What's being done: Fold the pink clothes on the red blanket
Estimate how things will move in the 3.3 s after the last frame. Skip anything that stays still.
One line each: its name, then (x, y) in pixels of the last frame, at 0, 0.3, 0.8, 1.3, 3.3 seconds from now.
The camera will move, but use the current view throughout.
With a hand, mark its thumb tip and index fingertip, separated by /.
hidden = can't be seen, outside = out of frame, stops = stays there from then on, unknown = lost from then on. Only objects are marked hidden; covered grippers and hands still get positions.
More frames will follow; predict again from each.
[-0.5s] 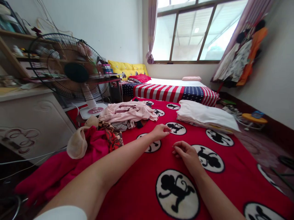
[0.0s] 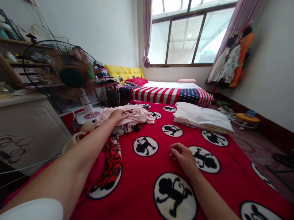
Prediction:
pale pink T-shirt: (128, 115) (131, 113) (173, 143) (172, 145) (183, 145)
left hand: (129, 116)/(125, 113) (129, 108)/(127, 107) (179, 118)/(177, 114) (168, 138)/(166, 138) (163, 141)/(165, 135)
right hand: (170, 148)/(171, 149) (171, 148)/(171, 149) (193, 141)/(191, 134) (189, 141)/(188, 137) (218, 140)/(216, 137)

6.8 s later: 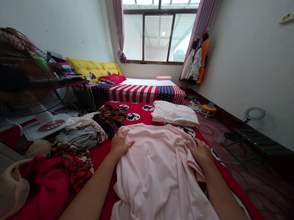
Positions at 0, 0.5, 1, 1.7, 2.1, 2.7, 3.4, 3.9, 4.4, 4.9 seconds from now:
pale pink T-shirt: (160, 170) (162, 166) (162, 165) (166, 167) (168, 172) (169, 173) (157, 181) (164, 173) (161, 165) (161, 165)
left hand: (132, 140)/(129, 130) (132, 139)/(132, 134) (130, 136)/(130, 129) (131, 116)/(134, 112) (117, 162)/(112, 167) (133, 174)/(126, 152) (104, 182)/(109, 176) (150, 146)/(148, 136) (153, 151)/(151, 139) (153, 151)/(152, 139)
right hand: (188, 143)/(192, 139) (197, 135)/(196, 136) (173, 132)/(177, 126) (177, 123)/(181, 117) (211, 169)/(208, 161) (201, 193)/(200, 196) (220, 179)/(219, 178) (223, 184)/(233, 190) (206, 143)/(212, 145) (202, 136)/(199, 130)

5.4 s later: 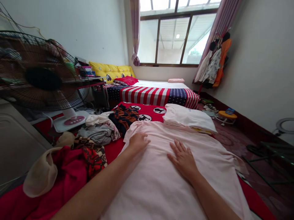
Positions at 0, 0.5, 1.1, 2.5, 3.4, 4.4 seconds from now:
left hand: (149, 138)/(147, 134) (135, 126)/(135, 125) (136, 121)/(133, 120) (160, 129)/(157, 123) (151, 123)/(144, 128) (117, 163)/(123, 151)

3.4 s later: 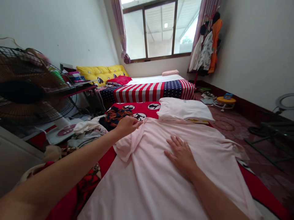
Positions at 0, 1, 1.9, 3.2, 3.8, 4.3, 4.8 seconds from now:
pale pink T-shirt: (168, 166) (168, 169) (170, 170) (164, 162) (167, 157) (165, 166) (165, 175)
left hand: (141, 122)/(137, 128) (110, 169)/(116, 155) (125, 155)/(125, 157) (152, 133)/(149, 126) stops

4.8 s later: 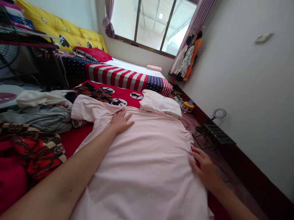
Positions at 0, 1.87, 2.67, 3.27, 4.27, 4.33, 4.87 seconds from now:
pale pink T-shirt: (140, 156) (141, 158) (141, 154) (140, 147) (141, 149) (142, 150) (146, 154)
left hand: (134, 121)/(132, 113) (130, 127)/(128, 119) (140, 135)/(138, 125) (130, 120)/(127, 113) (91, 106)/(93, 107) (93, 103)/(97, 104) (109, 133)/(113, 127)

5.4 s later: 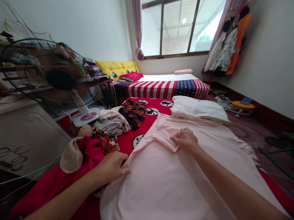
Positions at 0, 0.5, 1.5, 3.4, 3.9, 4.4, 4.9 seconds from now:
pale pink T-shirt: (184, 165) (191, 170) (192, 156) (188, 159) (189, 166) (195, 171) (195, 169)
left hand: (129, 170)/(125, 168) (149, 175)/(147, 176) (173, 147)/(170, 136) (172, 146)/(170, 136) (171, 146)/(170, 136) (171, 147)/(171, 138) (171, 147)/(171, 138)
right hand: (172, 136)/(178, 137) (182, 116)/(183, 116) (173, 120)/(170, 120) unknown

